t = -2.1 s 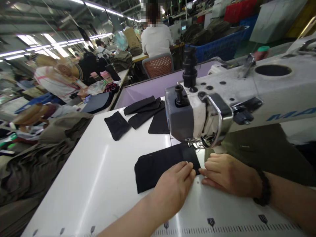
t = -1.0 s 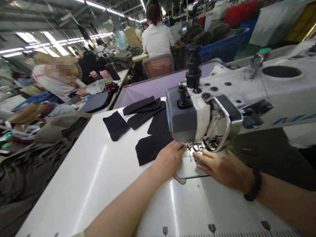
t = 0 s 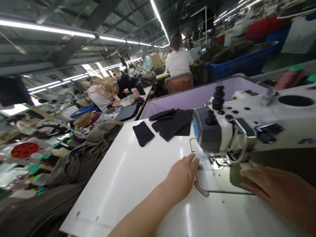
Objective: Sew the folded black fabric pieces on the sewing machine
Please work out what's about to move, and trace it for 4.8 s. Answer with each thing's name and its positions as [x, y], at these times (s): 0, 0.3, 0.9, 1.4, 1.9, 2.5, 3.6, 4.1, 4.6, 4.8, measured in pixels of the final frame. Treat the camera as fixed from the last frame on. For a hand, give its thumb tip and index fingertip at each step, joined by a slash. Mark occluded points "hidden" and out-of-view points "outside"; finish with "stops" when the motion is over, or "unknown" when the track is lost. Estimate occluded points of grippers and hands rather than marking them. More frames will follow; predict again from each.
black and olive fabric piece: [276, 168] [292, 168] [290, 171] [286, 167] [285, 167] [285, 174] [222, 229] [206, 202] [208, 197] [208, 195]
left hand: [191, 169]/[197, 158] [203, 218]/[212, 208] [212, 233]/[220, 221] [210, 229]/[219, 218] [211, 229]/[219, 218] [213, 229]/[221, 218] [167, 232]/[178, 231] [177, 222]/[163, 183] [177, 202]/[181, 190] [177, 198]/[181, 192]
right hand: [253, 182]/[246, 179] [284, 189]/[279, 198] [288, 192]/[283, 196] [290, 192]/[299, 206] [292, 194]/[296, 201] [314, 182]/[310, 185] outside/[274, 201] [254, 222]/[244, 215] [244, 202]/[245, 204] [246, 200]/[248, 183]

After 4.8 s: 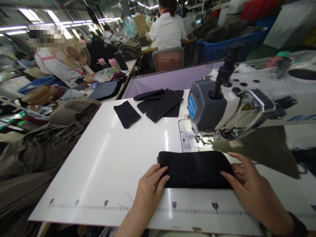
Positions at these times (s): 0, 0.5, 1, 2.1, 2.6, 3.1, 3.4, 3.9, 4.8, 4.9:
black and olive fabric piece: [195, 170] [193, 170] [191, 170] [191, 169] [194, 171] [195, 172] [195, 172] [192, 172] [187, 163] [186, 155]
left hand: [165, 175]/[168, 169] [164, 174]/[166, 164] [164, 174]/[166, 163] [164, 173]/[166, 162] [164, 173]/[167, 164] [164, 171]/[167, 169] [164, 171]/[168, 166] [191, 179]/[184, 173] [177, 174]/[181, 163] [184, 158]/[182, 145]
right hand: [224, 170]/[227, 157] [226, 172]/[221, 167] [225, 169]/[219, 165] [225, 166]/[218, 161] unknown

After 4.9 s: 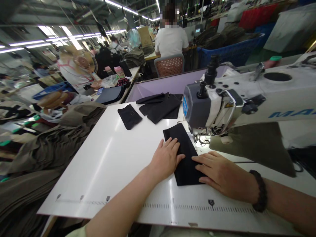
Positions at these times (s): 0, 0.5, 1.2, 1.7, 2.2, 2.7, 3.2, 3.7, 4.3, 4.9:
black and olive fabric piece: [184, 154] [187, 135] [184, 132] [185, 132] [184, 135] [179, 126] [177, 123] [177, 123] [172, 155] [173, 151]
left hand: [182, 156]/[180, 145] [195, 150]/[193, 142] [196, 147]/[192, 139] [196, 146]/[193, 139] [197, 154]/[198, 152] [196, 145]/[195, 147] [194, 143]/[193, 144] [193, 143]/[194, 143] [199, 171]/[199, 162] [195, 166]/[200, 158]
right hand: [199, 175]/[196, 170] [206, 163]/[200, 157] [206, 158]/[200, 152] [205, 156]/[200, 150] [205, 157]/[200, 154] [203, 152]/[198, 146] [204, 152]/[199, 146] [204, 152]/[199, 146] [207, 161]/[205, 160] [206, 163]/[204, 162]

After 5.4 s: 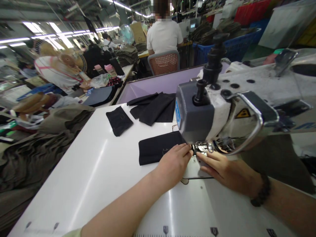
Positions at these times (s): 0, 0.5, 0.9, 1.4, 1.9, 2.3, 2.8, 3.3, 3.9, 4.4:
black and olive fabric piece: [163, 147] [161, 143] [158, 131] [194, 180] [185, 148] [181, 142] [178, 139] [180, 142] [174, 132] [173, 132]
left hand: [190, 161]/[194, 154] [187, 155]/[191, 149] [155, 146]/[161, 128] [181, 186]/[187, 173] [195, 170]/[192, 157] [194, 163]/[192, 152] [193, 160]/[192, 152] [194, 169]/[196, 165] [193, 158]/[193, 157] [192, 154]/[190, 158]
right hand: [202, 166]/[197, 158] [203, 166]/[198, 157] [208, 166]/[201, 162] [210, 186]/[210, 185] [205, 171]/[201, 167] [205, 163]/[199, 160] [204, 160]/[197, 157] [206, 171]/[202, 170] [203, 163]/[198, 160] [205, 165]/[200, 164]

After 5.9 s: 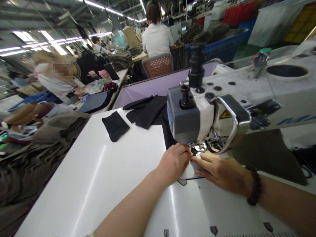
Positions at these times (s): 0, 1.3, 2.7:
black and olive fabric piece: [168, 133] [168, 133] [157, 150]
left hand: [191, 156]/[193, 158] [190, 158]/[190, 159] [192, 160]/[187, 161]

